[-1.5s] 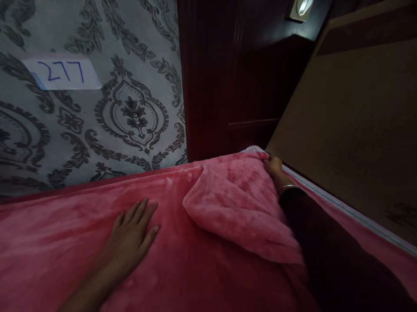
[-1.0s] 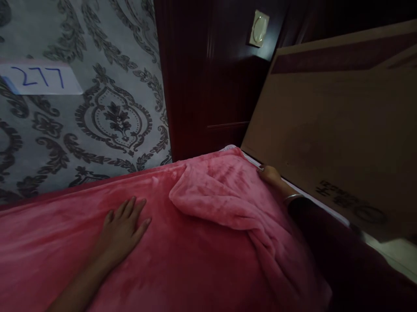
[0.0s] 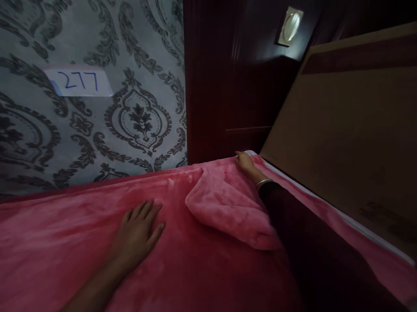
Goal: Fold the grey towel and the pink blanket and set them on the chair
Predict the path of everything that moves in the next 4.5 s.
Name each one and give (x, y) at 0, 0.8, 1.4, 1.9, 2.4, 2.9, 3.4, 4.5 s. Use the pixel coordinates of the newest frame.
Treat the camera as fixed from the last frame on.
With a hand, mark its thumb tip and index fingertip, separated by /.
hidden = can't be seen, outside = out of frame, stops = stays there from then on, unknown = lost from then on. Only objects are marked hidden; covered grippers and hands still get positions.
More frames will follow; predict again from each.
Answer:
pink plush blanket: (179, 243) (176, 253) (173, 263) (169, 260) (158, 254) (163, 244) stops

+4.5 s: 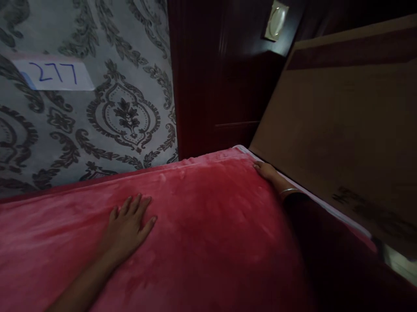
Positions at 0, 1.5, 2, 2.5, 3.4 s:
pink plush blanket: (156, 238) (138, 296) outside outside outside
left hand: (151, 216)/(148, 199) outside/(113, 272) unknown

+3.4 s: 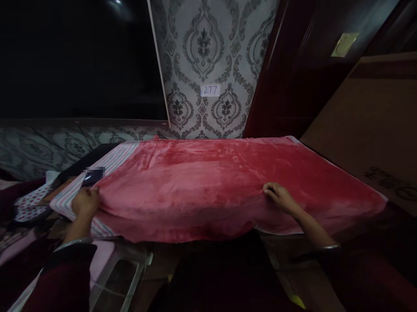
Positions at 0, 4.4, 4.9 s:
pink plush blanket: (215, 182) (212, 172) (213, 175)
right hand: (263, 190)/(264, 194) (272, 141)/(274, 138) (288, 145)/(291, 143)

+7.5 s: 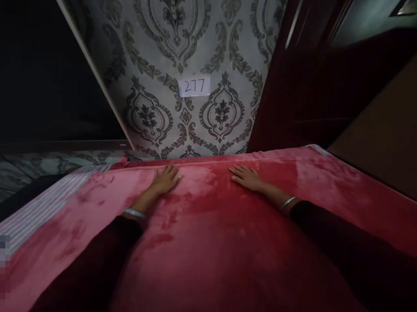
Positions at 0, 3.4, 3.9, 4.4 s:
pink plush blanket: (205, 225) (216, 250) (214, 242) (222, 248)
left hand: (177, 176)/(175, 167) (64, 291)/(55, 271) (74, 257)/(69, 239) (59, 275)/(57, 262)

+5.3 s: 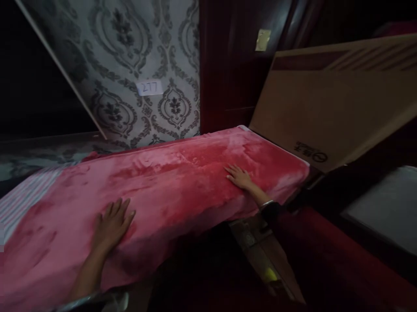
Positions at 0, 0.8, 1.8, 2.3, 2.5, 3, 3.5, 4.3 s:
pink plush blanket: (169, 189) (170, 185) (167, 174) (169, 172) (168, 176) (173, 181) (175, 186) (171, 188)
left hand: (129, 209)/(127, 199) (155, 200)/(153, 190) unknown
right hand: (226, 175)/(224, 168) (253, 162)/(253, 156) (255, 151)/(255, 146) (274, 157)/(274, 153) (287, 159)/(286, 156) (261, 172)/(259, 167) (238, 178)/(237, 171) (226, 188)/(226, 179)

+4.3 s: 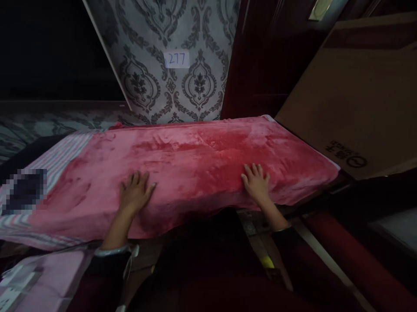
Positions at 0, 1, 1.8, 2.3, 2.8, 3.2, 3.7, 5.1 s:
pink plush blanket: (186, 165) (182, 162) (179, 164) (182, 163) (183, 163) (189, 166) (196, 165) (194, 167)
left hand: (155, 183)/(150, 173) (165, 176)/(162, 168) (164, 176)/(161, 167) (164, 176)/(161, 167) (163, 176)/(161, 169) (211, 180)/(210, 168) (149, 178)/(144, 169) (98, 178)/(86, 173)
right hand: (240, 175)/(241, 166) (264, 165)/(265, 158) (205, 176)/(201, 167) (262, 156)/(263, 151) (181, 188)/(176, 176) (232, 165)/(232, 157) (231, 168)/(231, 160) unknown

